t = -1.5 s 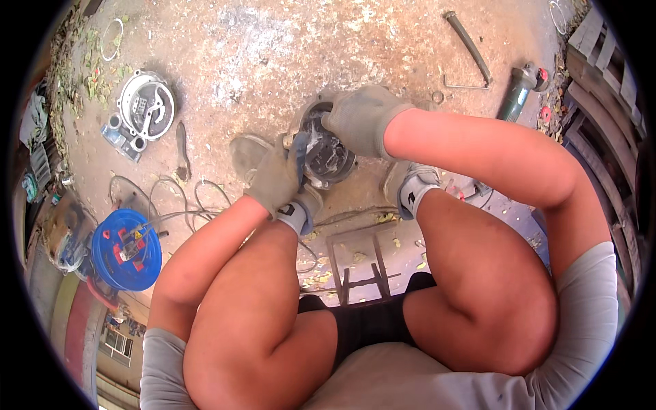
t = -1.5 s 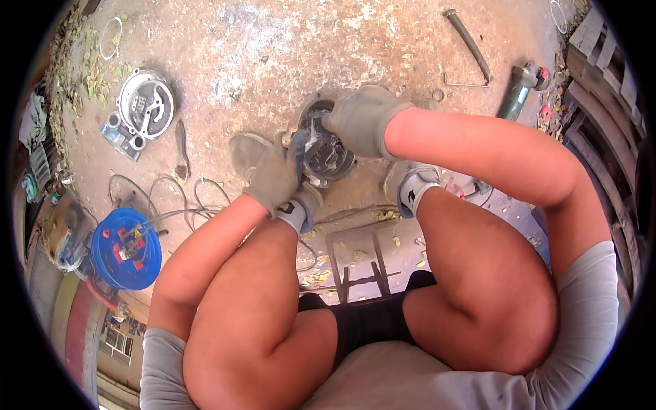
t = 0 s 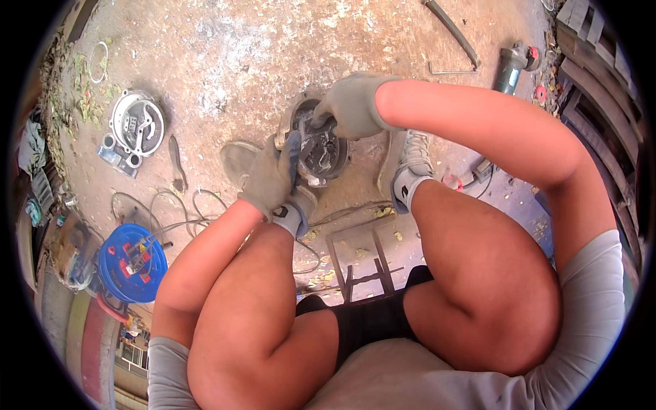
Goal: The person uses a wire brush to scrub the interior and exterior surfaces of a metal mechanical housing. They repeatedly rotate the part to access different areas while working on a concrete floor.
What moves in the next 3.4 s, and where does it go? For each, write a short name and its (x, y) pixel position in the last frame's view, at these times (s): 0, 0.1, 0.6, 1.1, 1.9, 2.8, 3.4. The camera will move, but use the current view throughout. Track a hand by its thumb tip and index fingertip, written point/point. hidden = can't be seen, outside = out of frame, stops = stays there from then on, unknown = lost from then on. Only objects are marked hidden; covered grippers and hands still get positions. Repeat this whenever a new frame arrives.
small wire brush: (309, 120) (307, 102) hidden hidden (305, 129) (312, 92) (312, 115)
right hand: (341, 130)/(321, 126) (342, 124)/(326, 116) (328, 140)/(327, 131) (330, 136)/(328, 128) (328, 145)/(327, 134) (344, 110)/(333, 106) (347, 120)/(334, 114)

